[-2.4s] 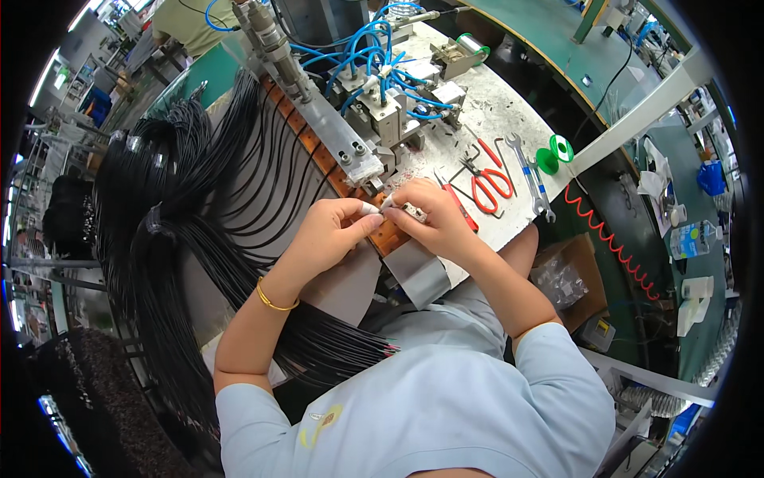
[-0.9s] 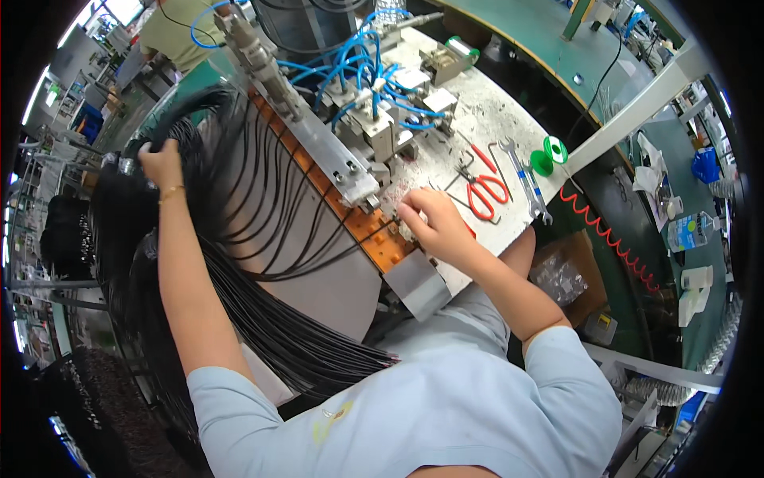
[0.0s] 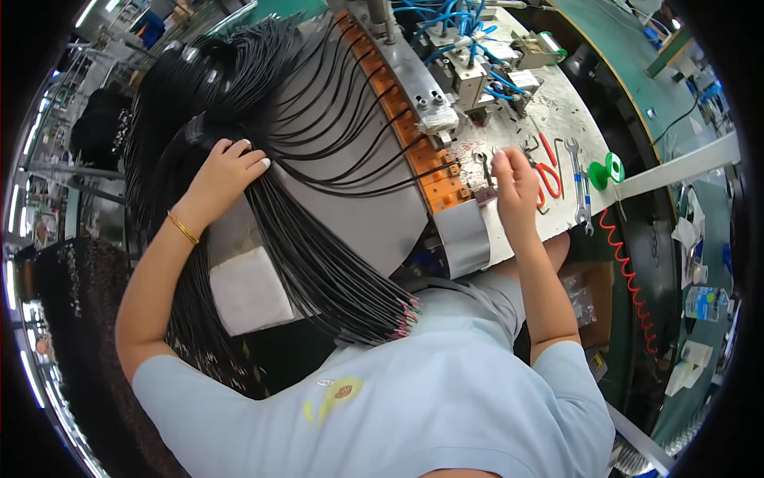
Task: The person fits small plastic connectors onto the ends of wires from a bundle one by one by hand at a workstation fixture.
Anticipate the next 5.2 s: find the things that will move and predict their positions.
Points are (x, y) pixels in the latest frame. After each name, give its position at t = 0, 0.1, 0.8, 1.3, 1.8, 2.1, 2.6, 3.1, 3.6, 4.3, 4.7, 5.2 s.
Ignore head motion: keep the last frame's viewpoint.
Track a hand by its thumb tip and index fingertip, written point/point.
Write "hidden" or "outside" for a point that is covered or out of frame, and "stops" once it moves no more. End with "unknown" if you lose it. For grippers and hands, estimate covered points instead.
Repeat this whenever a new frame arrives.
handful of black wires: (358, 284) (358, 284) (400, 275) (387, 150) (419, 152) (417, 150) (423, 146) (412, 139) (425, 146) (425, 188) (403, 146) (417, 145)
single black wire: hidden hidden hidden (428, 179) (434, 189) (427, 213) (427, 213) (427, 213) (427, 213) hidden hidden hidden
left hand: (247, 178)/(265, 165) (235, 174)/(252, 162) (377, 232)/(392, 221) (406, 174)/(395, 192) (431, 177)/(421, 186) (428, 175)/(417, 180) (430, 173)/(425, 168) (428, 172)/(425, 172) (432, 175)/(424, 175) (414, 197)/(415, 186) (411, 176)/(407, 176) (433, 178)/(423, 187)
right hand: (496, 153)/(489, 163) (505, 163)/(498, 175) (482, 155)/(475, 162) (444, 163)/(443, 154) (439, 173)/(443, 168) (449, 173)/(449, 169) (448, 172)/(448, 162) (445, 175)/(444, 164) (447, 165)/(448, 163) (458, 159)/(460, 174) (460, 157)/(463, 160) (445, 180)/(445, 171)

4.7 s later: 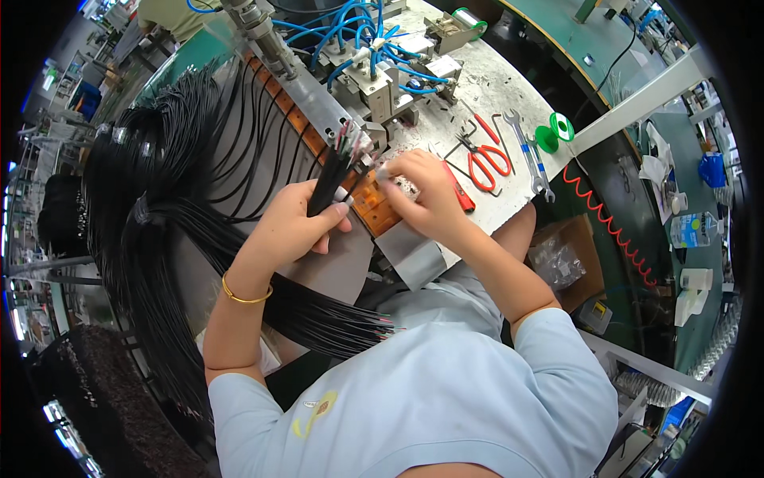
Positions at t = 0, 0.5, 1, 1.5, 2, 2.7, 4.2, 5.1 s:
handful of black wires: (332, 177) (345, 173) (349, 176) (348, 183) (347, 177) (339, 175) (346, 175) (346, 177)
left hand: (345, 207)/(343, 207) (366, 205)/(360, 214) (369, 204)/(360, 201) (358, 209)/(349, 212) (365, 207)/(360, 211) (367, 207)/(359, 212) (367, 199)/(358, 204) (373, 205)/(365, 202)
right hand: (391, 173)/(396, 173) (379, 201)/(377, 193) (376, 192)/(380, 188) (390, 173)/(394, 179) (379, 197)/(381, 191) (382, 197)/(382, 190) (399, 167)/(407, 169) (391, 190)/(392, 180)

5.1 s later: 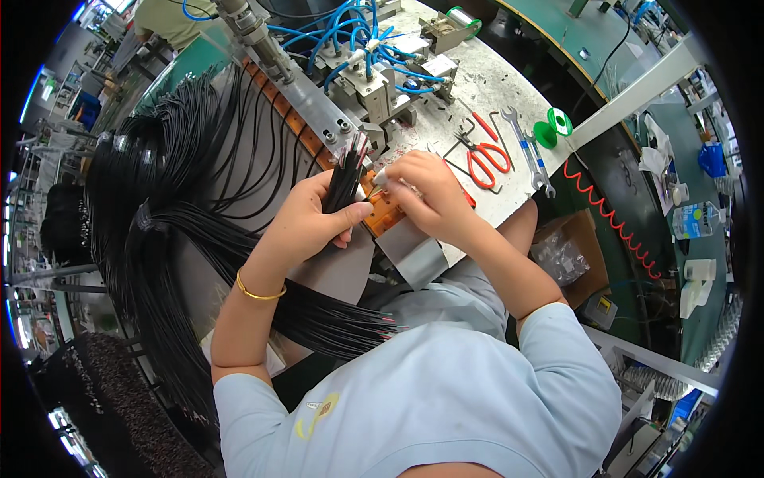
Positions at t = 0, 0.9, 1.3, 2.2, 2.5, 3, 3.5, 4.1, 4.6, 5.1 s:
left hand: (371, 206)/(363, 203) (371, 197)/(362, 211) (372, 205)/(358, 214) (360, 208)/(350, 204) (355, 190)/(338, 178) (368, 209)/(354, 219) (364, 199)/(358, 205) (351, 202)/(342, 208) (363, 197)/(348, 193) (367, 201)/(360, 212)
right hand: (390, 191)/(390, 180) (393, 170)/(401, 172) (383, 196)/(384, 187) (389, 173)/(401, 178) (387, 175)/(395, 183) (378, 199)/(377, 191) (381, 193)/(387, 190) (382, 181)/(390, 185) (389, 172)/(398, 179) (380, 198)/(385, 189)

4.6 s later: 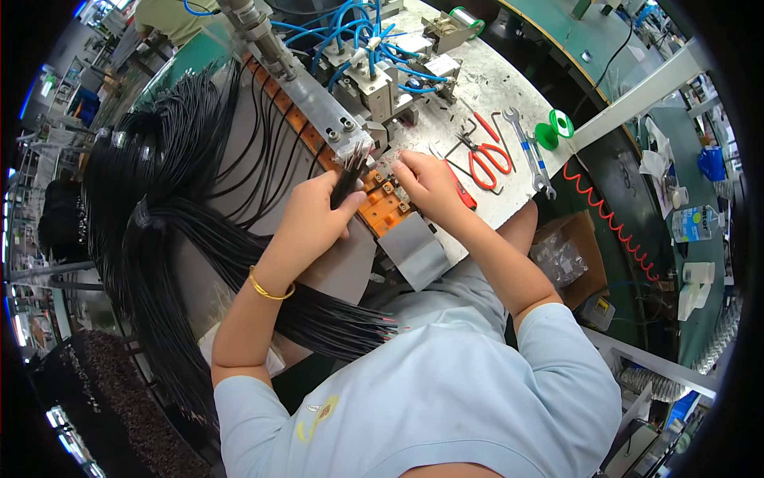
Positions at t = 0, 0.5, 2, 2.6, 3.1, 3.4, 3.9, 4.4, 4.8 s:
handful of black wires: (346, 182) (347, 183) (345, 184) (340, 182) (351, 182) (355, 184) (344, 175) (329, 176) (350, 185)
left hand: (364, 196)/(349, 192) (368, 200)/(361, 211) (356, 192)/(342, 189) (367, 198)/(354, 207) (378, 202)/(360, 216) (376, 192)/(361, 190) (367, 185)/(364, 188) (349, 187)/(339, 182) (358, 196)/(342, 192)
right hand: (391, 171)/(399, 178) (382, 198)/(386, 188) (392, 171)/(395, 177) (381, 191)/(380, 182) (380, 193)/(380, 185) (377, 195)/(380, 183) (382, 177)/(386, 185) (392, 167)/(400, 176) (392, 169)/(397, 179)

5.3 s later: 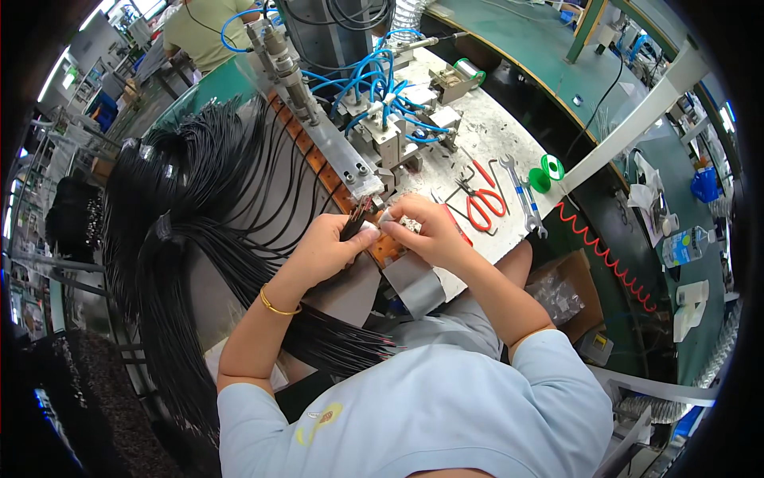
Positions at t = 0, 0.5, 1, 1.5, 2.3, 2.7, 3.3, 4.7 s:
left hand: (375, 238)/(368, 247) (384, 241)/(377, 236) (368, 239)/(352, 239) (363, 237)/(353, 231) (377, 238)/(371, 244) (382, 239)/(376, 238) (367, 239)/(357, 239) (375, 233)/(373, 238)
right hand: (390, 229)/(390, 221) (394, 221)/(394, 218) (398, 208)/(405, 213) (396, 208)/(402, 214) (389, 233)/(390, 227) (391, 226)/(393, 223) (399, 214)/(404, 216) (389, 237)/(388, 225)

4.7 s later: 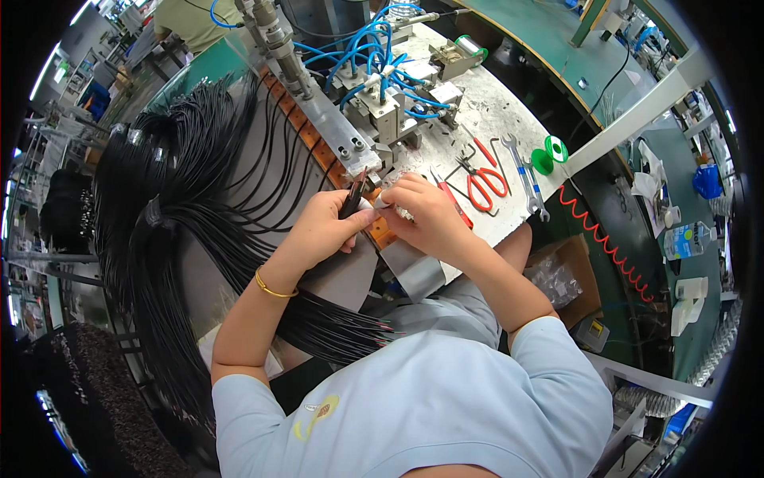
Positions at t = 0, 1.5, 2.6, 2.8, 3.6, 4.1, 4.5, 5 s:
single black wire: hidden hidden (378, 206) (375, 210) (367, 194) hidden hidden hidden
left hand: (372, 213)/(370, 217) (363, 212)/(350, 209) (377, 212)/(370, 219) (365, 208)/(353, 213) (373, 219)/(367, 217) (370, 214)/(362, 215) (374, 214)/(368, 216) (362, 220)/(353, 221)
right hand: (388, 217)/(386, 204) (394, 190)/(403, 195) (385, 204)/(388, 203) (394, 198)/(398, 199) (392, 192)/(400, 192) (381, 211)/(386, 207) (383, 205)/(384, 206) (400, 186)/(407, 196)

